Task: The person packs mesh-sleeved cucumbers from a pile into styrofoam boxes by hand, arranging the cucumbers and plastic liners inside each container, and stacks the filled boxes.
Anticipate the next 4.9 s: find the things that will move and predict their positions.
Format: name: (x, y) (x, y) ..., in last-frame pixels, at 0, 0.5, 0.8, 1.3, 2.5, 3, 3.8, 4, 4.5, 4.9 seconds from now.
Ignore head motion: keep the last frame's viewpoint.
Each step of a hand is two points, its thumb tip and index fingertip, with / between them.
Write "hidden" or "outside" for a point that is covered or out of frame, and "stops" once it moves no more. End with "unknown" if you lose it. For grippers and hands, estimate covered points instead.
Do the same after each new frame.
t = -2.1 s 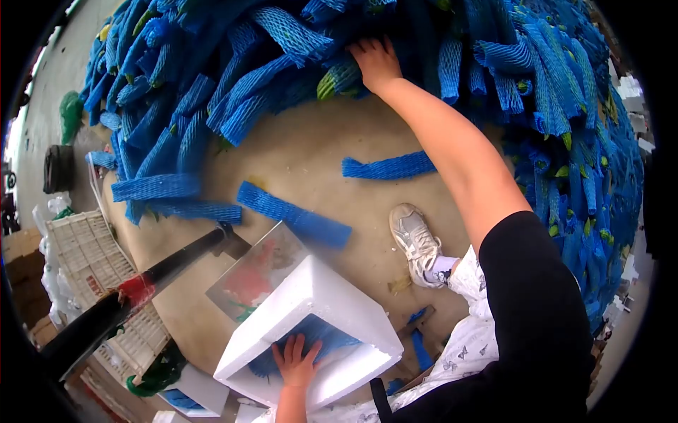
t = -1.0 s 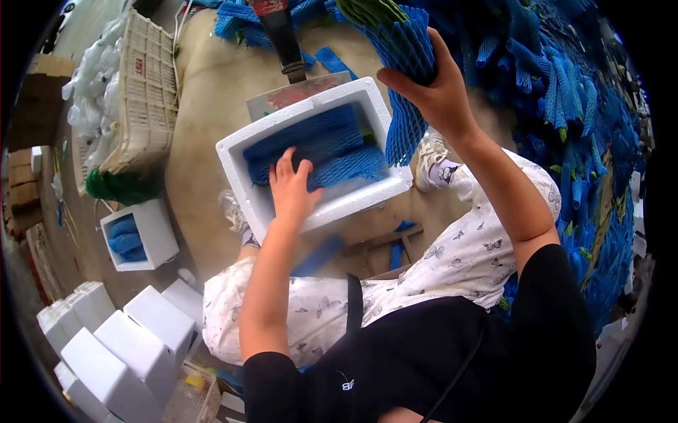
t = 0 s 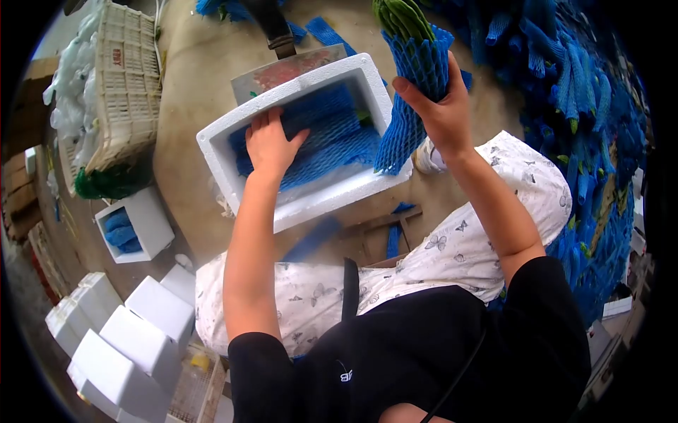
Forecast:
cucumber in blue mesh sleeve: (416, 80) (467, 64) (239, 148) (283, 120) (301, 116) (304, 116) (309, 113) stops
cucumber in blue mesh sleeve: (299, 116) (325, 173) (316, 188) (320, 182) (338, 176) (338, 176) (322, 179) (322, 182) (315, 182) (322, 181)
left hand: (304, 132)/(281, 111) (332, 185)/(323, 153) (343, 186)/(330, 151) (320, 163)/(300, 139) (316, 163)/(292, 141) (288, 145)/(255, 129) (298, 200)/(299, 181) (291, 205)/(291, 187) (294, 201)/(292, 187) (363, 182)/(367, 148)
right hand: (395, 86)/(415, 55) (448, 56)/(481, 33) (258, 148)/(207, 143) (302, 118)/(277, 111) (341, 121)/(339, 115) (358, 121)/(360, 117) (366, 176)/(359, 156) (367, 172)/(356, 155) (364, 173)/(362, 171) (472, 56)/(474, 41)

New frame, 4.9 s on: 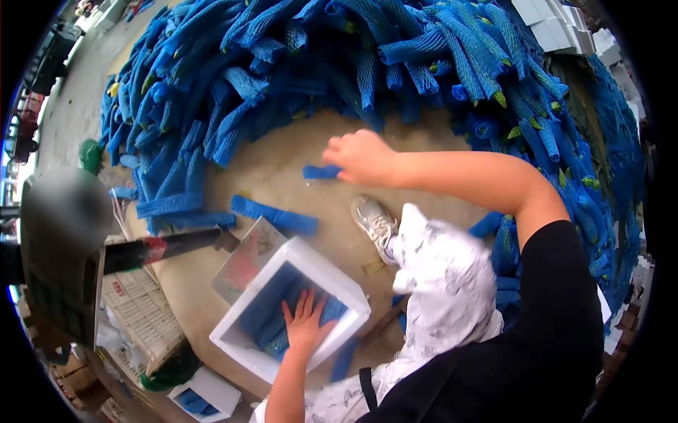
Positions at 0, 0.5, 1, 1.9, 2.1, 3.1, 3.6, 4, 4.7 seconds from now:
cucumber in blue mesh sleeve: (367, 82) (359, 101) (344, 110) (326, 147) stops
cucumber in blue mesh sleeve: hidden hidden hidden hidden hidden (414, 165) (251, 271) (277, 321) (272, 319)
cucumber in blue mesh sleeve: hidden hidden hidden (368, 74) (372, 77) (400, 184) (274, 304) (311, 327) (300, 325)
left hand: (334, 324)/(323, 299) (337, 327)/(322, 316) (336, 326)/(321, 315) (336, 325)/(321, 312) (336, 325)/(320, 313) (335, 321)/(322, 306) (332, 346)/(320, 334) (296, 356)/(277, 347) (287, 354)/(271, 344)
right hand: (344, 176)/(336, 159) (363, 126)/(377, 113) (342, 123)/(361, 94) (365, 82)/(381, 76) (371, 84)/(383, 77) (401, 196)/(422, 164) (312, 281)/(246, 293) (290, 331)/(264, 304) (288, 318)/(266, 321)

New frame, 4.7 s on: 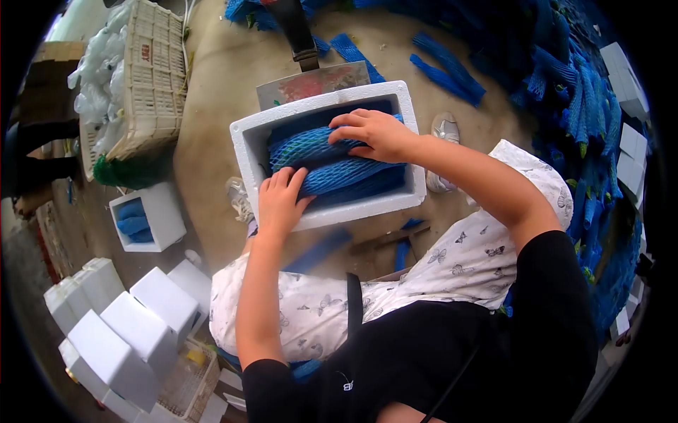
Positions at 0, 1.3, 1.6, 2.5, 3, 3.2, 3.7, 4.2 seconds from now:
cucumber in blue mesh sleeve: (344, 172) (315, 176) (322, 171) stops
cucumber in blue mesh sleeve: (552, 13) (552, 13) (547, 9) (340, 176) (315, 204) (320, 200) (320, 200) (332, 196)
left hand: (308, 194)/(303, 170) (387, 168)/(387, 136) (396, 158)/(395, 140) (212, 212)/(202, 201) (225, 241)/(222, 230) (204, 262)/(192, 251) (214, 240)/(207, 228) (336, 215)/(326, 187)
right hand: (351, 150)/(331, 135) (402, 161)/(401, 154) (538, 25)/(553, 24) (374, 192)/(339, 158) (330, 213)/(309, 190) (363, 253)/(357, 240) (355, 263)/(363, 256) (377, 166)/(369, 153)

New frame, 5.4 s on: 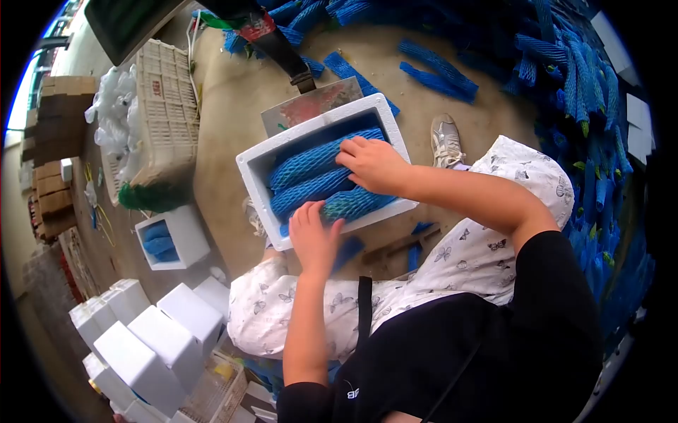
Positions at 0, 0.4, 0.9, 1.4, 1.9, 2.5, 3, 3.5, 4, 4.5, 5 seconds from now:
cucumber in blue mesh sleeve: (324, 158) (324, 158) (322, 153) (377, 166) (368, 139) (440, 87) (462, 105) stops
cucumber in blue mesh sleeve: (326, 184) (326, 184) (326, 184) (320, 179) (315, 150) (329, 170) (252, 167) (258, 164) (333, 175) (332, 183) (328, 188)
cucumber in blue mesh sleeve: (344, 205) (342, 207) (340, 197) (340, 197) (340, 197) (340, 197) (328, 172) (319, 166) (324, 153) stops
left hand: (338, 219)/(320, 201) (341, 221)/(321, 204) (318, 201)/(303, 191) (319, 192)/(306, 176) (323, 148)/(307, 138) (323, 174)/(308, 160) (271, 182)/(249, 178) (268, 187)/(251, 172) (331, 187)/(331, 162) (324, 199)/(328, 170) (356, 189)/(357, 151)
right hand: (357, 180)/(343, 163) (360, 177)/(350, 164) (341, 162)/(331, 135) (412, 175)/(405, 145) (392, 160)/(393, 137) (460, 113)/(460, 84) (337, 180)/(301, 163) (329, 178)/(297, 153) (363, 163)/(351, 132) (365, 180)/(354, 165) (380, 170)/(381, 168)

